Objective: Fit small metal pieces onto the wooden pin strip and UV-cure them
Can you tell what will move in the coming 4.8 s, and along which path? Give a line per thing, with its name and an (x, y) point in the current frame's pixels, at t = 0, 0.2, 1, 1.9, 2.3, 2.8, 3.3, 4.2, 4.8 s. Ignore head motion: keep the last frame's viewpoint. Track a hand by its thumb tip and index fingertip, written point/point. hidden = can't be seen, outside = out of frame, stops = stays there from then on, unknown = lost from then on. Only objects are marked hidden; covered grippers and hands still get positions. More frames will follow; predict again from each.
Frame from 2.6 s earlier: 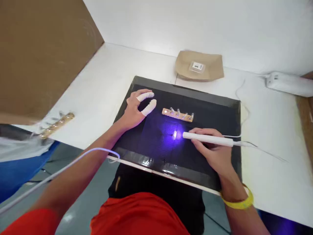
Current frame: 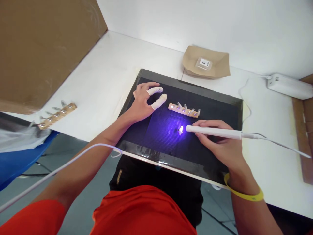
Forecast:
white UV curing pen: (214, 132) (213, 130) (209, 118) (221, 131) (226, 129) stops
right hand: (194, 132)/(198, 126) (194, 131)/(198, 125) (187, 126)/(191, 122) (203, 134)/(210, 128) (210, 132)/(216, 126) (210, 131)/(216, 127) (208, 129)/(216, 124) stops

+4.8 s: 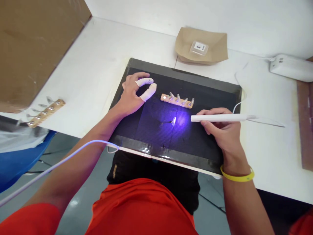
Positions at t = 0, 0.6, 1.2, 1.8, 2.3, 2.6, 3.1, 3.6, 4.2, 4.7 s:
white UV curing pen: (218, 117) (226, 120) (236, 121) (238, 123) (237, 121) (237, 120) (233, 120) (225, 121) (229, 121) (230, 119)
left hand: (153, 88)/(154, 84) (153, 88)/(154, 84) (152, 88)/(154, 84) (153, 87)/(154, 84) (153, 87)/(154, 84) (153, 87)/(153, 84) (153, 86)/(153, 83) (154, 86)/(154, 84) (149, 87)/(152, 85) (166, 128)/(168, 116)
right hand: (199, 120)/(208, 115) (207, 122)/(215, 117) (216, 123)/(226, 117) (218, 129)/(226, 121) (216, 126)/(226, 119) (216, 124)/(227, 117) (214, 123)/(223, 116) (208, 125)/(216, 119) (208, 123)/(216, 117) (208, 119)/(216, 115)

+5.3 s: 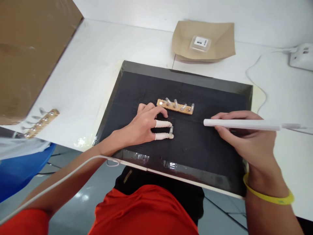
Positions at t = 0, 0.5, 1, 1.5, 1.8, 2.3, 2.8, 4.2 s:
small metal stand with clear tip: (171, 131) (172, 131) (171, 130) (172, 130) (173, 131) (173, 132) (160, 117) (160, 101)
left hand: (171, 134)/(170, 128) (171, 135)/(172, 128) (171, 133)/(171, 130) (172, 133)/(171, 130) (173, 134)/(172, 130) (174, 132)/(172, 132) (160, 117)/(159, 116) (159, 113)/(163, 91)

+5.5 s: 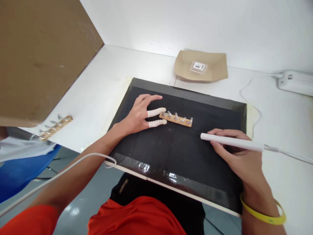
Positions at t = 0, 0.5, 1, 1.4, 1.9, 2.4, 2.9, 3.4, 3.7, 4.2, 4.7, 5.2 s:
white UV curing pen: (232, 142) (230, 142) (235, 145) (227, 160) (261, 153) hidden (253, 184) (230, 170) (225, 167) stops
small silver metal rod: hidden hidden hidden hidden hidden hidden hidden hidden hidden hidden (221, 145) (208, 133)
left hand: (163, 121)/(164, 112) (163, 121)/(165, 110) (154, 105)/(153, 86) (151, 99)/(150, 87) (149, 94)/(150, 87) (152, 96)/(153, 89) (153, 97)/(152, 89) (155, 100)/(154, 90) (157, 102)/(155, 91) (156, 103)/(155, 90) (152, 101)/(152, 90) (152, 102)/(152, 91)
right hand: (210, 140)/(217, 135) (209, 139)/(215, 135) (212, 142)/(218, 137) (205, 157)/(203, 148) (231, 141)/(221, 133) outside (234, 160)/(227, 155) (218, 152)/(223, 154) (300, 166)/outside (292, 155)/(312, 154) (209, 142)/(203, 143) (205, 134)/(201, 139)

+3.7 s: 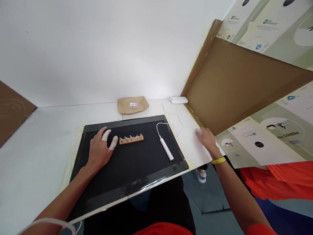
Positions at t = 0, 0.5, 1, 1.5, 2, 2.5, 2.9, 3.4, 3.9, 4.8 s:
white UV curing pen: (167, 149) (167, 149) (167, 149) (167, 149) (167, 149) (167, 149) (167, 149) (167, 149) (166, 148) (171, 141)
small silver metal rod: (178, 148) (159, 142) (147, 138) (146, 138) (151, 140) (153, 141) (155, 141) stops
right hand: (194, 133)/(198, 129) (191, 130)/(196, 126) (157, 144)/(155, 146) (154, 141)/(154, 145) (156, 142)/(157, 142) (157, 140)/(158, 140) (157, 141)/(158, 141) (162, 145)/(161, 139) (165, 151)/(171, 139) (173, 142)/(174, 137)

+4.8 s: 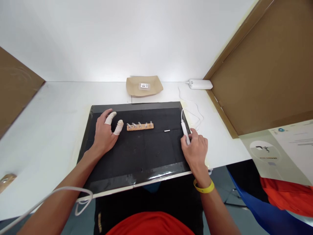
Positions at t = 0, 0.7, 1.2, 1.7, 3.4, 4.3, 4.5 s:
wooden pin strip with five pieces: (5, 183) (5, 183) (5, 183) (5, 183) (42, 163) (147, 144) (147, 144)
left hand: (121, 121)/(117, 112) (123, 121)/(119, 112) (125, 123)/(121, 114) (124, 131)/(120, 121) outside (122, 165)/(116, 136) (130, 168)/(123, 138)
right hand: (187, 135)/(189, 129) (184, 139)/(190, 130) (172, 154)/(178, 145) (159, 152)/(165, 144) (53, 175)/(57, 149) (156, 159)/(163, 144) (155, 158)/(161, 145)

